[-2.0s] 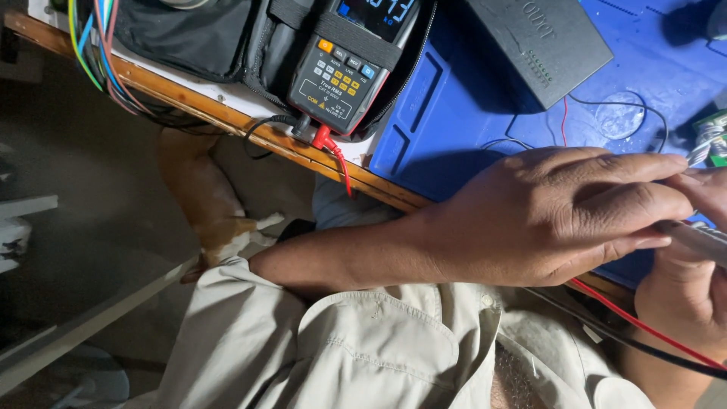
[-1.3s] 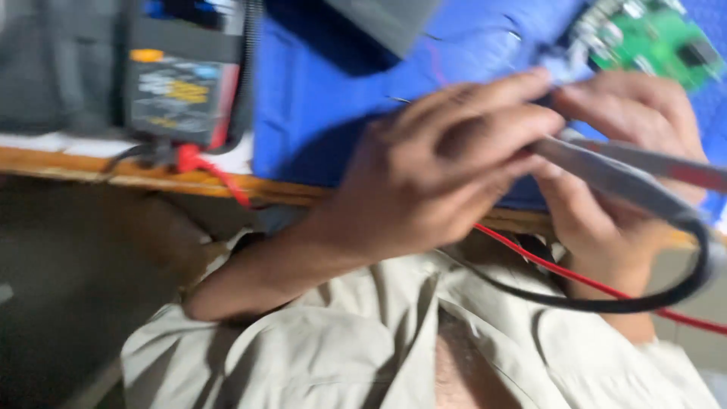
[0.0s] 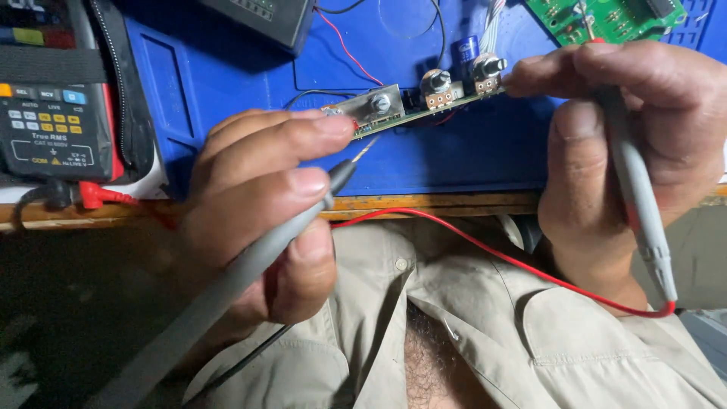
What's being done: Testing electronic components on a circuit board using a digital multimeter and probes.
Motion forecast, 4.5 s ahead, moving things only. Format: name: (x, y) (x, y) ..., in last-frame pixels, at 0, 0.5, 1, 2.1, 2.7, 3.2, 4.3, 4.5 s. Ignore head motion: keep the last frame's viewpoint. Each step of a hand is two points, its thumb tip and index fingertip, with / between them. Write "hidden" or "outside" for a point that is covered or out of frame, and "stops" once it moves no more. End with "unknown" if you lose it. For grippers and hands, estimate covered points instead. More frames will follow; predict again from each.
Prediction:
grey multimeter probe with black lead: (227, 284) (245, 239) (226, 183) (187, 157) (153, 208) (159, 232) (178, 222) (159, 178)
grey and red multimeter probe: (634, 182) (609, 162) (604, 143) (628, 122) (610, 132) (615, 139) (620, 142) (606, 143)
green circuit board with potentiometers: (415, 110) (413, 77) (420, 52) (427, 47) (419, 68) (429, 79) (430, 75) (416, 68)
left hand: (313, 230)/(305, 183) (305, 197)/(295, 149) (307, 158)/(288, 116) (305, 141)/(300, 98) (272, 186)/(287, 129) (286, 205)/(290, 153) (281, 219)/(306, 174) (272, 178)/(307, 135)
right hand: (577, 102)/(601, 59) (539, 90)/(564, 54) (537, 102)/(550, 45) (564, 89)/(568, 20) (546, 85)/(561, 29) (550, 87)/(568, 38) (555, 84)/(576, 64) (539, 84)/(559, 48)

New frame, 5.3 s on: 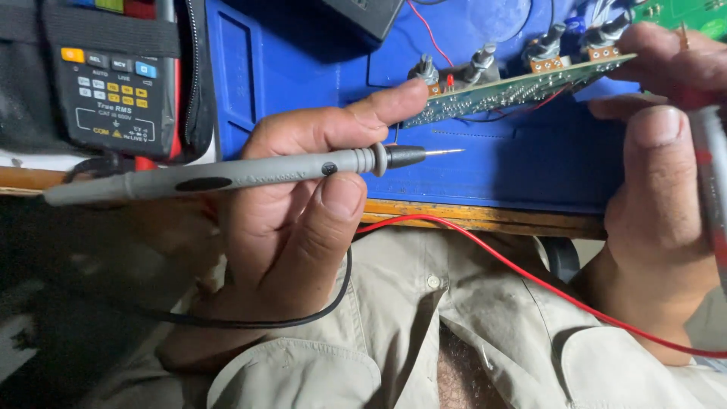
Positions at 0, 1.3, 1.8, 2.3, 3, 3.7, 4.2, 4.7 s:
grey multimeter probe with black lead: (239, 175) (221, 184) (245, 187) (218, 123) (216, 121) (225, 122) (237, 146) (254, 216)
grey and red multimeter probe: (711, 176) hidden (701, 206) (678, 177) (675, 178) (679, 177) (694, 187) (692, 215)
green circuit board with potentiometers: (517, 91) (523, 94) (511, 72) (500, 49) (535, 48) (539, 48) (535, 66) (522, 103)
left hand: (349, 183)/(374, 137) (324, 186)/(355, 141) (349, 184)/(370, 135) (309, 135)/(349, 101) (318, 140)/(367, 111) (324, 142)/(371, 110) (345, 163)/(378, 121) (355, 214)/(378, 168)
right hand: (664, 120)/(659, 45) (691, 103)/(652, 65) (663, 110)/(639, 56) (645, 91)/(645, 28) (635, 86)/(660, 54) (638, 87)/(665, 51) (662, 98)/(687, 54) (666, 118)/(672, 93)

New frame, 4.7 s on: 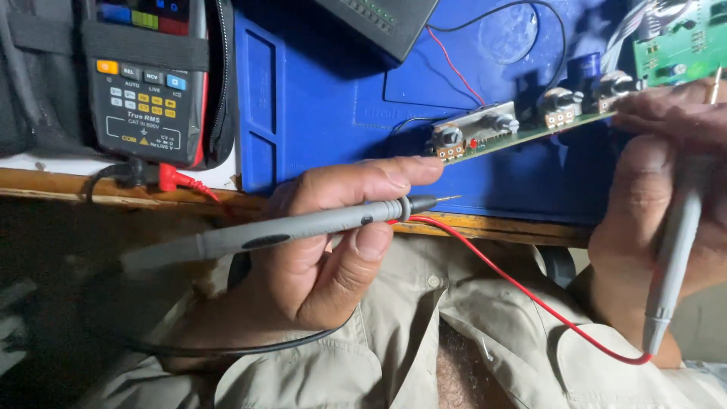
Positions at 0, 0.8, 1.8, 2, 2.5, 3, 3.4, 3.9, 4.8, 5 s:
grey multimeter probe with black lead: (284, 229) (320, 304) (328, 300) (328, 301) (332, 302) (297, 291) (314, 277) (341, 290) (375, 274) (377, 274)
grey and red multimeter probe: (679, 233) (692, 255) (660, 301) (649, 284) (647, 255) (642, 253) (642, 252) (644, 262) (633, 224) (634, 225)
green circuit board with potentiometers: (528, 130) (537, 147) (509, 157) (506, 157) (501, 156) (499, 159) (496, 162) (501, 161) (487, 160) (490, 159)
left hand: (378, 229)/(397, 187) (401, 270)/(416, 220) (404, 261)/(415, 217) (404, 258)/(414, 218) (407, 257)/(412, 217) (382, 255)/(395, 207) (387, 236)/(401, 192) (407, 232)/(399, 203) (421, 226)/(389, 206) (423, 225)/(392, 205)
right hand: (656, 144)/(661, 121) (676, 164)/(692, 144) (572, 237)/(578, 202) (545, 227)/(534, 205) (558, 214)/(555, 193) (541, 207)/(539, 192) (541, 203)/(530, 188) (541, 204)/(532, 183) (560, 176)/(563, 182) (558, 181)/(564, 180)

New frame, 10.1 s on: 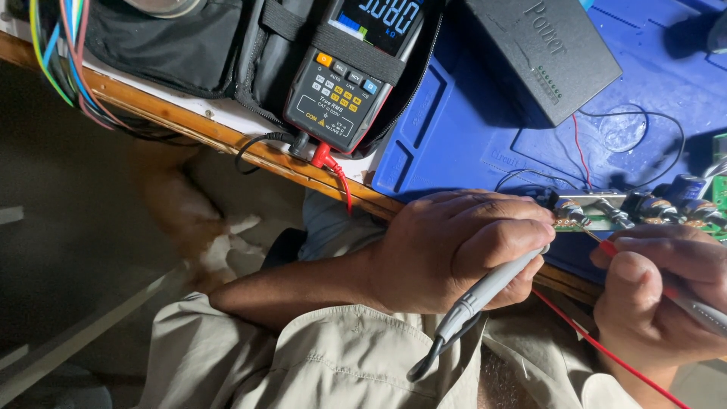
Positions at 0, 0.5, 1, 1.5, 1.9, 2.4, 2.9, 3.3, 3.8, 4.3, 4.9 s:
grey multimeter probe with black lead: (491, 285) (471, 294) (475, 293) (471, 298) (498, 294) (529, 330) (568, 308) (560, 307) (572, 307) (509, 306) (467, 286)
grey and red multimeter probe: (691, 304) (705, 322) (707, 324) (707, 325) (691, 305) (712, 327) (711, 327) (711, 326) (682, 302) (684, 302) (711, 324)
left hand: (539, 256)/(539, 230) (541, 257)/(544, 231) (544, 257)/(549, 231) (542, 261)/(546, 235) (548, 257)/(551, 235) (618, 274)/(603, 246) (607, 226)/(597, 217) (582, 216)/(609, 216) (571, 207)/(593, 226) (525, 259)/(527, 243) (551, 272)/(552, 235)
right hand: (636, 250)/(633, 249) (625, 253)/(601, 245) (623, 255)/(613, 252) (628, 258)/(614, 253) (636, 254)/(624, 250) (623, 253)/(613, 250) (620, 256)/(619, 252) (621, 256)/(619, 253) (623, 249)/(603, 252) (626, 247)/(606, 253) (627, 254)/(619, 246)

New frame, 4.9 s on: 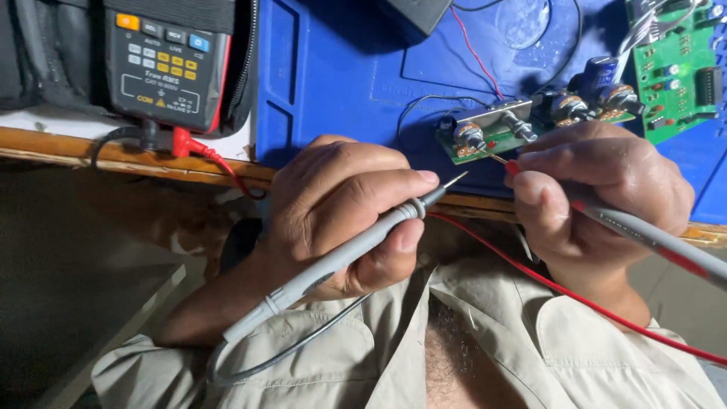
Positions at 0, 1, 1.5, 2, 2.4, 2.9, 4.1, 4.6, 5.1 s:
grey multimeter probe with black lead: (332, 264) (370, 245) stops
grey and red multimeter probe: (630, 229) (616, 210) stops
left hand: (414, 225)/(430, 175) (424, 205)/(422, 169) (423, 201)/(420, 167) stops
right hand: (533, 172)/(534, 163) (543, 159)/(535, 172) (550, 153)/(545, 176) (547, 155)/(544, 168) (548, 154)/(553, 162) (548, 157)/(547, 173) (546, 162)/(547, 167) (546, 159)/(548, 168) (546, 155)/(546, 168)

